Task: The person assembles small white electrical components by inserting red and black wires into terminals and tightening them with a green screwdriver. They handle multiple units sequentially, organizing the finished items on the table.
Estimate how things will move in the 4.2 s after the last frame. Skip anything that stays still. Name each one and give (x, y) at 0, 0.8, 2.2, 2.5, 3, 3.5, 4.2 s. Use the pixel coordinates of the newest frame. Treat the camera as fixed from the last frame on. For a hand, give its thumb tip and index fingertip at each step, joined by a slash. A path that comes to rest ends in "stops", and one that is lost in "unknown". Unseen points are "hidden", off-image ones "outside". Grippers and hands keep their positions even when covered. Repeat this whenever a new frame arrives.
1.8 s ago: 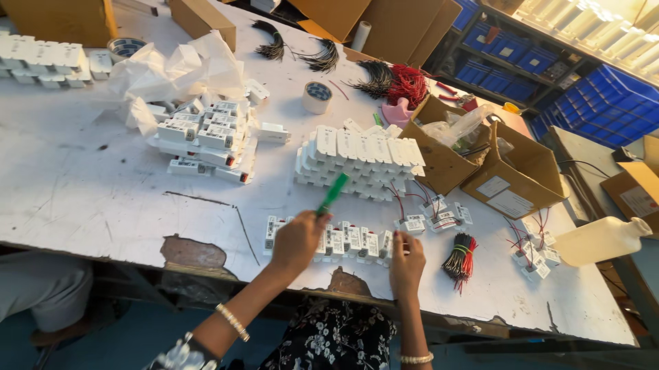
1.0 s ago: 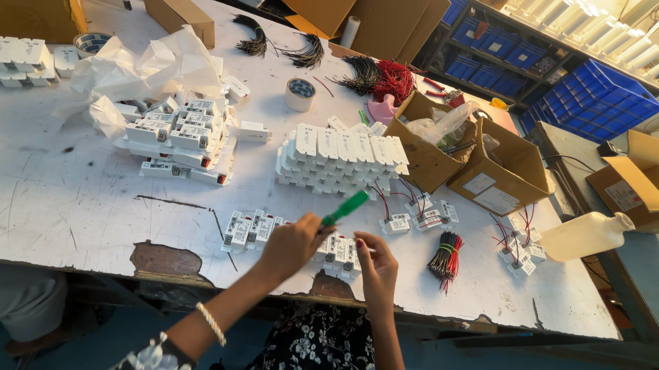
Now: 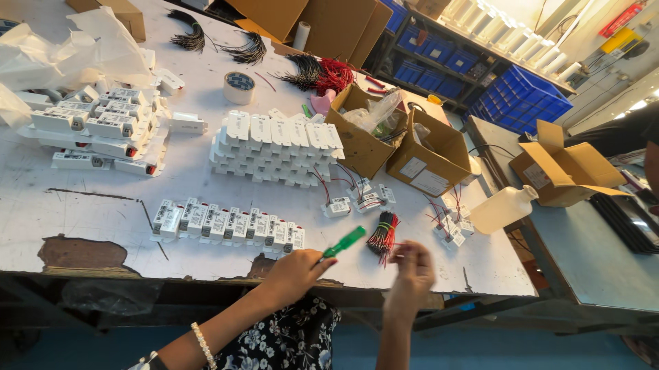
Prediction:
green screwdriver: (336, 249) (410, 238) (399, 228) stops
left hand: (334, 260)/(316, 274) (389, 232)/(380, 243) (382, 213)/(382, 214) (386, 217)/(379, 218) (385, 210)/(382, 213) (387, 209)/(385, 209) (387, 199)/(386, 200)
right hand: (406, 247)/(399, 245) (410, 226)/(408, 224) (385, 222)/(387, 231) (384, 223)/(388, 233) (380, 226)/(383, 234) (380, 227)/(385, 237) (379, 226)/(390, 235)

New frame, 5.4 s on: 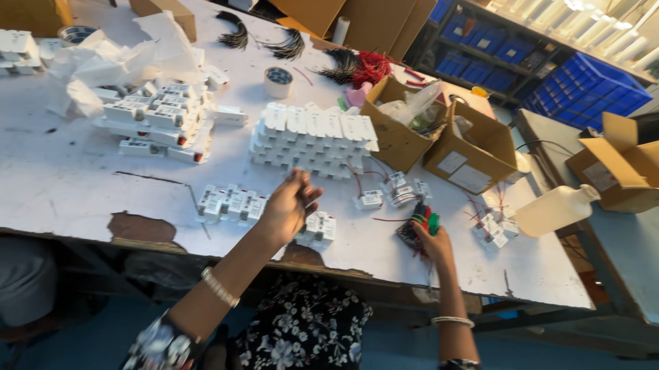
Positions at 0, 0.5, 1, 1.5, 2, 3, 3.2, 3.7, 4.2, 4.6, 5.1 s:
green screwdriver: (433, 228) (337, 226) (375, 219) (363, 226) (351, 234) (350, 236) (349, 236) (349, 237) (346, 237) (337, 230) (341, 229)
small bunch of black wires: (304, 192) (285, 214) (299, 224) (301, 224) (306, 230) (305, 232) (304, 232) (306, 231) (305, 231) (308, 233) (312, 236)
small white electrical module: (321, 225) (321, 225) (321, 225) (321, 225) (321, 225) (316, 233) (317, 232) (315, 231) (311, 230) stops
left hand: (298, 174)/(304, 185) (289, 227)/(293, 227) (306, 235)/(304, 238) (310, 233)/(306, 233) (313, 237)/(310, 234) (307, 241)/(307, 240) (308, 241)/(307, 240) (308, 241)/(309, 240) (308, 240)/(307, 239) (309, 241)/(308, 240) (314, 244)/(314, 241)
right hand: (416, 224)/(422, 235) (330, 233)/(341, 211) (376, 199)/(360, 214) (402, 218)/(372, 235) (379, 226)/(366, 242) (381, 225)/(378, 243) (381, 225)/(377, 243) (380, 225)/(377, 245) (377, 225)/(375, 244) (363, 211)/(362, 232) (371, 208)/(369, 230)

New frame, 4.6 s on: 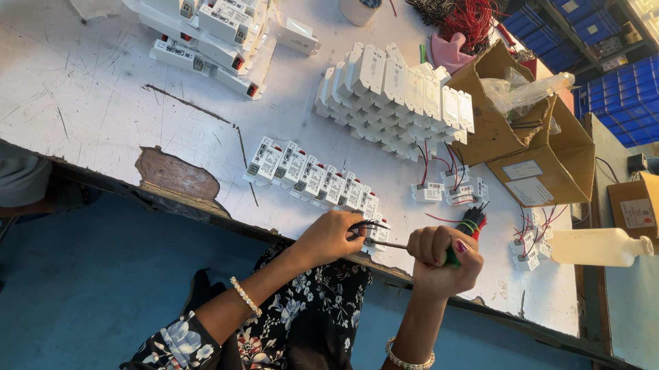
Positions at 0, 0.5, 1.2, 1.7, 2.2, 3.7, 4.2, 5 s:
green screwdriver: (417, 250) (421, 249) (407, 224) (407, 249) (404, 247) (394, 210) (392, 233) (391, 239)
small bunch of black wires: (362, 226) (364, 228) (338, 201) (341, 211) (341, 218) (320, 198) (318, 198) (322, 214)
small white electrical module: (347, 188) (347, 188) (347, 188) (347, 188) (347, 188) (347, 188) (348, 204) (347, 213)
small white electrical module: (355, 194) (355, 194) (355, 194) (355, 194) (355, 194) (355, 194) (357, 210) (357, 218)
small white electrical module: (364, 198) (364, 198) (362, 207) (357, 226) (356, 225) hidden hidden (366, 223)
small white electrical module: (372, 205) (372, 205) (369, 213) (367, 230) (366, 228) hidden hidden (377, 231)
left hand: (363, 237)/(361, 233) (366, 239)/(364, 234) (336, 207)/(340, 212) (344, 224)/(340, 219) (344, 232)/(339, 227) (321, 204)/(320, 199) (325, 211)/(321, 210) (333, 225)/(327, 218)
right hand: (462, 245)/(446, 262) (472, 244)/(452, 260) (450, 219)/(434, 234) (455, 249)/(438, 262) (454, 246)/(437, 259) (434, 205)/(414, 223) (413, 226)/(401, 244) (433, 233)/(416, 249)

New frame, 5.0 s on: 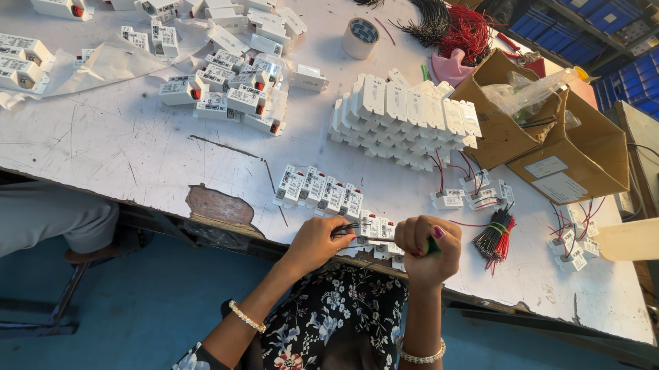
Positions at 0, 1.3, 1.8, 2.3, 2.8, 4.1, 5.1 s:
green screwdriver: (404, 242) (409, 223) (383, 218) (388, 234) (382, 231) (353, 194) (369, 233)
small bunch of black wires: (343, 229) (314, 199) (318, 210) (323, 221) (324, 219) (276, 182) (310, 220)
small white electrical module: (327, 192) (327, 192) (327, 192) (327, 192) (327, 192) (327, 192) (325, 219)
small white electrical module: (337, 197) (337, 197) (337, 197) (337, 197) (337, 197) (337, 197) (335, 220)
small white electrical module: (346, 198) (346, 198) (345, 209) (345, 221) stops
small white electrical module: (355, 203) (355, 203) (355, 212) (353, 223) (354, 223) hidden (353, 227)
left hand: (353, 238)/(348, 233) (315, 204)/(325, 205) (326, 219)/(323, 216) (331, 239)/(326, 233) (333, 235)/(327, 231) (274, 192)/(290, 200) (318, 235)/(313, 235)
right hand: (440, 231)/(429, 249) (453, 211)/(434, 231) (396, 206)/(394, 227) (420, 219)/(413, 239) (408, 212)/(403, 233) (371, 175)/(368, 198) (402, 219)/(395, 239)

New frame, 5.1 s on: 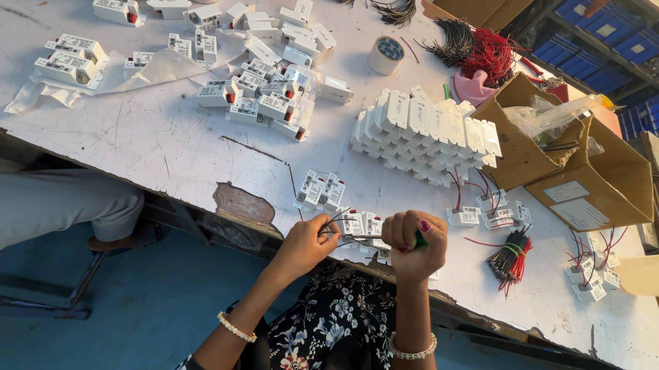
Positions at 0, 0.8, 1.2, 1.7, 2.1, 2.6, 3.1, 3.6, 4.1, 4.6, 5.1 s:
green screwdriver: (391, 237) (382, 231) (387, 232) (371, 196) (365, 206) (384, 234) (378, 231) (375, 229) (378, 229) (353, 196) (341, 208)
small bunch of black wires: (332, 223) (335, 227) (331, 227) (288, 201) (298, 206) (317, 233) (314, 239) (318, 243) (324, 243) (281, 217) (273, 214)
small white electrical module: (306, 186) (306, 186) (306, 186) (306, 186) (306, 186) (306, 186) (306, 186) (306, 186) (306, 186) (306, 186) (310, 200)
small white electrical module: (315, 191) (315, 191) (315, 191) (315, 191) (315, 191) (315, 191) (315, 191) (315, 191) (315, 191) (315, 191) (319, 205)
small white electrical module: (327, 189) (327, 189) (327, 189) (327, 189) (332, 197) (338, 218) (336, 219) (335, 219) (336, 217) (333, 211) (333, 211)
small white electrical module: (337, 194) (337, 194) (337, 194) (337, 194) (341, 201) (348, 219) (346, 221) (345, 221) (345, 219) (342, 214) (342, 214)
small white electrical module: (347, 222) (348, 222) (350, 219) (362, 200) stops
small white electrical module: (356, 224) (356, 224) (358, 221) (363, 215) (366, 210) (370, 204) stops
left hand: (339, 238)/(333, 237) (342, 241)/(336, 238) (337, 230)/(337, 234) (287, 207)/(297, 208) (300, 212)/(301, 209) (330, 233)/(329, 232) (325, 240)/(324, 238) (326, 245)/(326, 242) (336, 241)/(334, 240) (279, 218)/(291, 222) (284, 214)/(282, 217)
right hand: (425, 225)/(416, 245) (406, 213)/(403, 235) (412, 216)/(407, 237) (396, 178)/(388, 201) (380, 194)/(378, 214) (418, 222)/(407, 241) (408, 218)/(402, 238) (402, 215)/(397, 235) (406, 210)/(399, 232) (386, 180)/(373, 203) (361, 187)/(358, 210)

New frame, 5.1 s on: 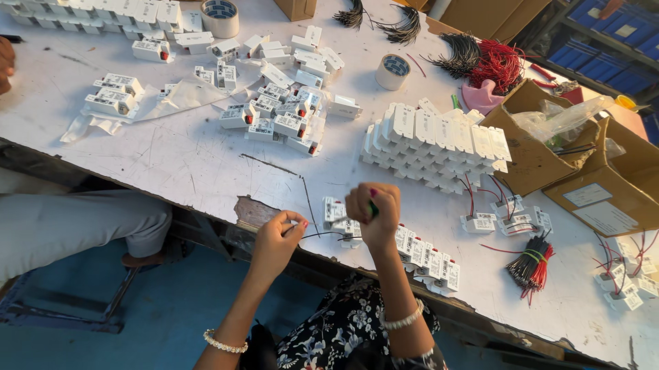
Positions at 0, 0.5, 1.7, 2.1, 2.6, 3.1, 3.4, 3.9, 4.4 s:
green screwdriver: (357, 214) (370, 224) (433, 224) (581, 324) (533, 257) (540, 314) (542, 321) (525, 314) (514, 311)
banded bundle of red and black wires: (532, 263) (532, 263) (532, 263) (532, 263) (528, 250) (573, 273) (585, 285) (576, 283) (563, 282)
small bunch of black wires: (295, 224) (310, 233) hidden hidden hidden hidden hidden hidden hidden
left hand: (305, 223)/(304, 227) (319, 233)/(317, 235) (285, 238)/(293, 235) (339, 199)/(352, 194) (543, 213)/(524, 202) (546, 241)/(545, 248) (557, 252)/(561, 255) (556, 252)/(559, 253) (540, 245)/(544, 243)
right hand: (374, 193)/(374, 215) (395, 206)/(391, 228) (508, 210)/(479, 232) (587, 267)/(589, 285) (518, 241)/(538, 259) (600, 274)/(561, 258) (610, 278)/(571, 261) (605, 280)/(566, 267) (591, 279)/(555, 266)

